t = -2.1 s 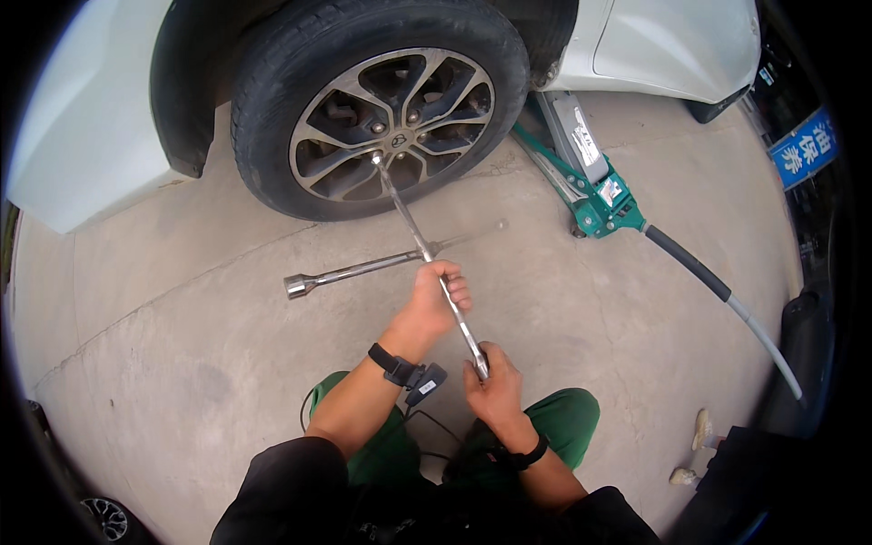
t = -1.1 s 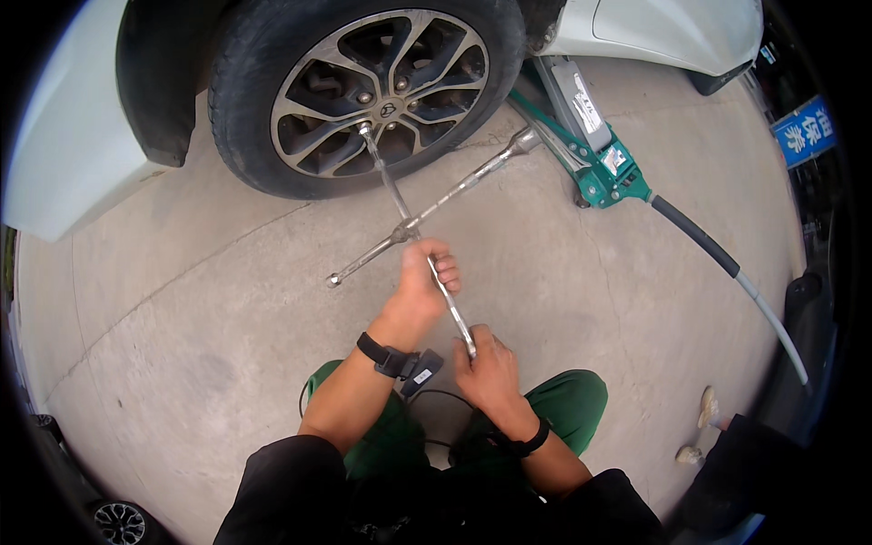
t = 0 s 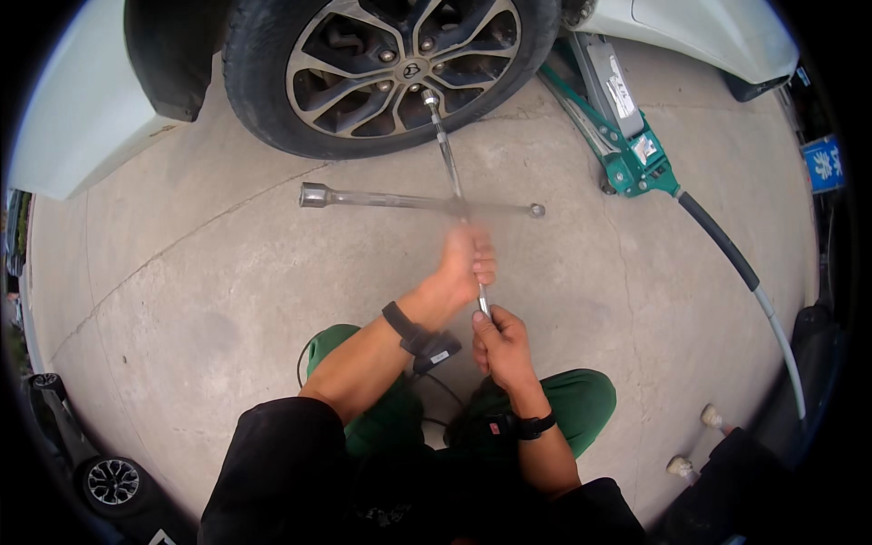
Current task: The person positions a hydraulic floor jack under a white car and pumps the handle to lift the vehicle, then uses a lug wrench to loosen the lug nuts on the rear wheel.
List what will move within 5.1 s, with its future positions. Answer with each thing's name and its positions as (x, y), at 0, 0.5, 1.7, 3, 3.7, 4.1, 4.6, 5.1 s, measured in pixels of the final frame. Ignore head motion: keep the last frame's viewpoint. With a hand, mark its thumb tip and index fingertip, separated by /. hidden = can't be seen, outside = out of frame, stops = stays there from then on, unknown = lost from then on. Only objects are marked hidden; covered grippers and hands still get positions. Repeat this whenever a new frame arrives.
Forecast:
chrome cross lug wrench: (461, 208) (451, 194) (466, 191) (466, 189) (485, 189) (488, 177) (489, 171) (489, 167)
left hand: (486, 225)/(473, 243) (474, 210)/(463, 228) (494, 208)/(487, 217) (492, 202)/(486, 211) (505, 203)/(500, 217) (506, 187)/(504, 204) (513, 191)/(511, 201) (508, 187)/(514, 200)
right hand: (476, 313)/(483, 334) (476, 292)/(479, 311) (513, 282)/(498, 283) (494, 296)/(493, 300) (508, 286)/(501, 302) (521, 272)/(511, 289) (515, 267)/(511, 280) (537, 278)/(518, 286)

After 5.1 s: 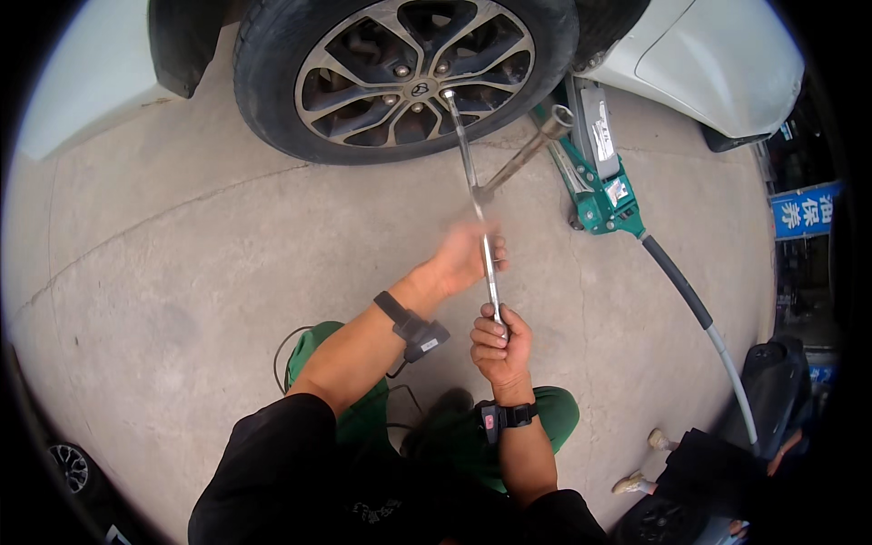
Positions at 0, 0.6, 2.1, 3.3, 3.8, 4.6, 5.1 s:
chrome cross lug wrench: (478, 198) (475, 201) (480, 216) (479, 189) (482, 193) (474, 197) (477, 198)
right hand: (510, 306)/(492, 311) (497, 315)/(491, 311) (492, 318)/(490, 325) (506, 312)/(501, 314) (505, 320)/(494, 323) (512, 322)/(496, 329) (498, 327)/(487, 327)

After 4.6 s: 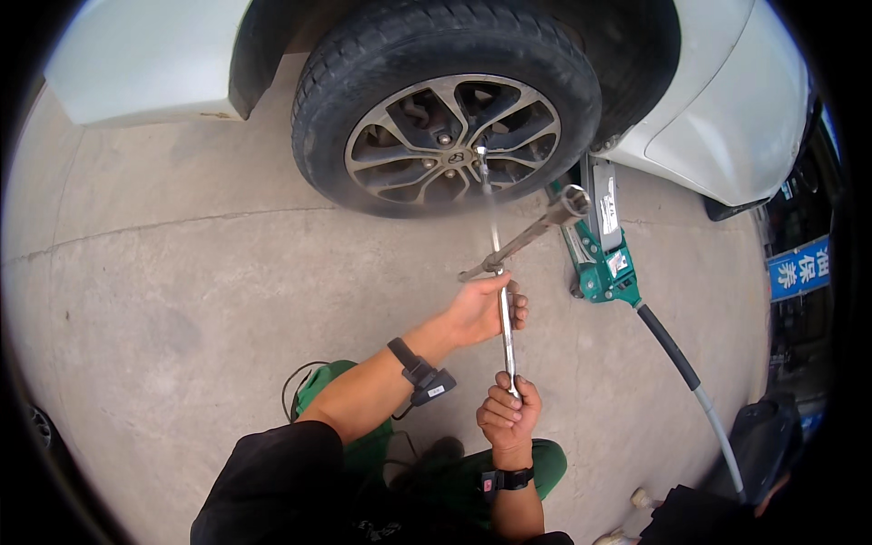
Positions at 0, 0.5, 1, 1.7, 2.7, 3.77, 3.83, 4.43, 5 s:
chrome cross lug wrench: (496, 262) (498, 263) (492, 270) (478, 271) (471, 262) (470, 255) (471, 253) (468, 258) (472, 273)
left hand: (507, 273)/(514, 293) (503, 270)/(512, 289) (504, 280)/(505, 291) (500, 291)/(485, 299) (489, 285)/(476, 292) (497, 282)/(482, 293) (498, 283)/(483, 294) unknown
right hand: (517, 375)/(502, 381) (504, 378)/(494, 378) (506, 365)/(490, 370) (483, 368)/(480, 377) (470, 363)/(472, 365) (477, 373)/(466, 374) (476, 373)/(469, 372) (487, 361)/(467, 365) (480, 372)/(474, 383)

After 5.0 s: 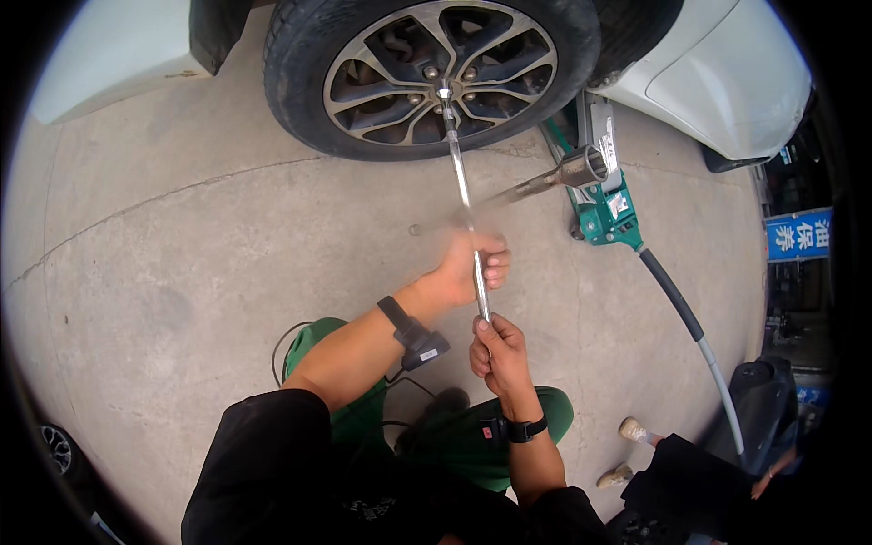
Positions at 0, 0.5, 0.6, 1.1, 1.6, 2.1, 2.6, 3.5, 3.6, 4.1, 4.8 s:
chrome cross lug wrench: (469, 213) (522, 244) (524, 236) (515, 252) stops
left hand: (502, 242)/(490, 252) (504, 254)/(497, 260) (498, 239)/(494, 246) (446, 183)/(450, 188) (375, 156)/(382, 162) (375, 136)/(382, 144) (413, 101)/(417, 103) (417, 97)/(434, 104) (416, 98)/(430, 103) (419, 101)/(426, 104) (401, 103)/(416, 110)
right hand: (482, 320)/(477, 332) (512, 301)/(510, 307) (517, 294)/(514, 299) (508, 173)/(497, 175) (465, 130)/(453, 136) (433, 115)/(425, 117) (443, 110)/(429, 111) (450, 110)/(440, 110) (449, 109)/(439, 110) (449, 109)/(436, 110) (438, 111)/(427, 114)

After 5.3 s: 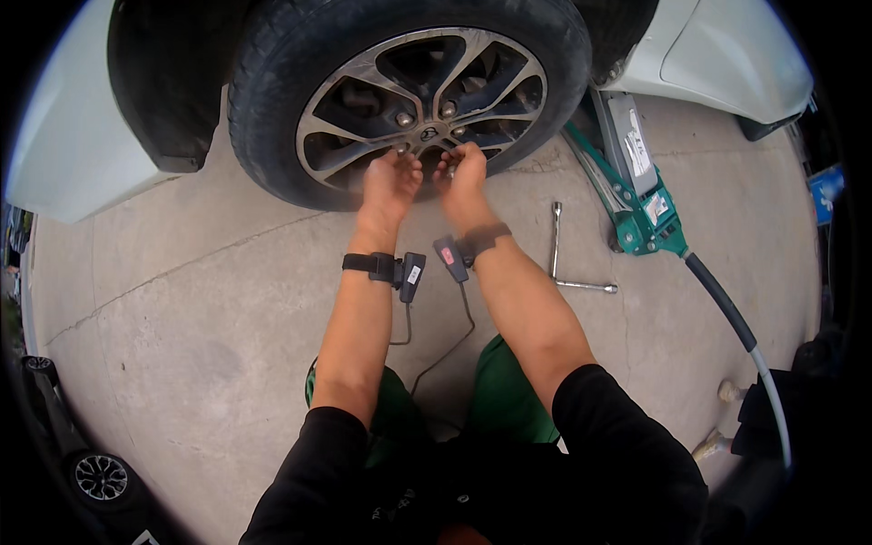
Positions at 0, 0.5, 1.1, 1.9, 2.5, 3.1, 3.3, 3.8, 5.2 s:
chrome lug nut: (401, 149) (403, 148) (401, 148) (409, 154) (413, 151) stops
left hand: (393, 148)/(407, 152) (398, 147)/(411, 152) (396, 148)/(409, 155) (402, 116)/(410, 123) (400, 114)/(418, 123) (405, 116)/(423, 121) (405, 116)/(421, 121) (401, 114)/(427, 118) (396, 118)/(419, 120)
right hand: (464, 140)/(449, 148) (468, 128)/(463, 137) (467, 127)/(460, 139) (467, 126)/(461, 136) (468, 126)/(463, 135) (468, 125)/(461, 138) (469, 125)/(461, 137) stops

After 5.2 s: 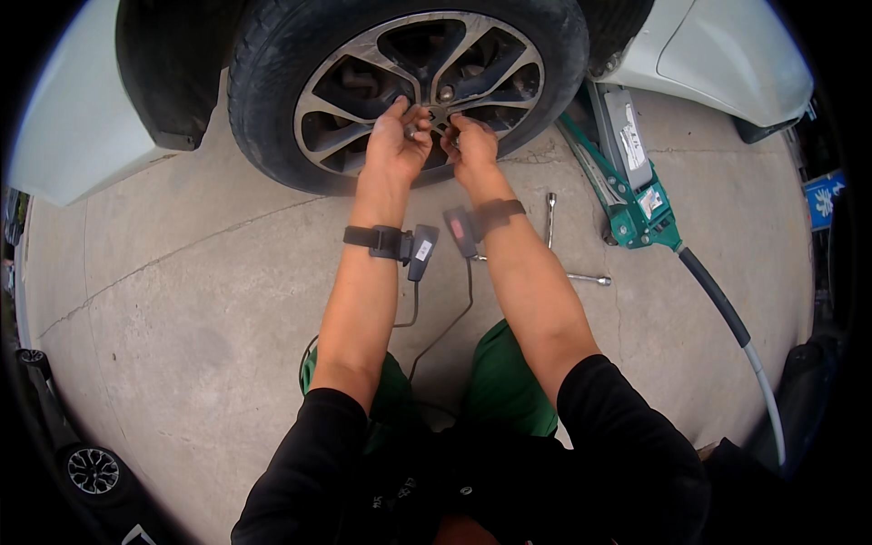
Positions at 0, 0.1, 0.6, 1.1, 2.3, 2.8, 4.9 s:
right hand: (459, 114)/(456, 118) (462, 115)/(459, 117) (458, 116)/(459, 117) (472, 111)/(460, 118) (456, 91)/(447, 107) stops

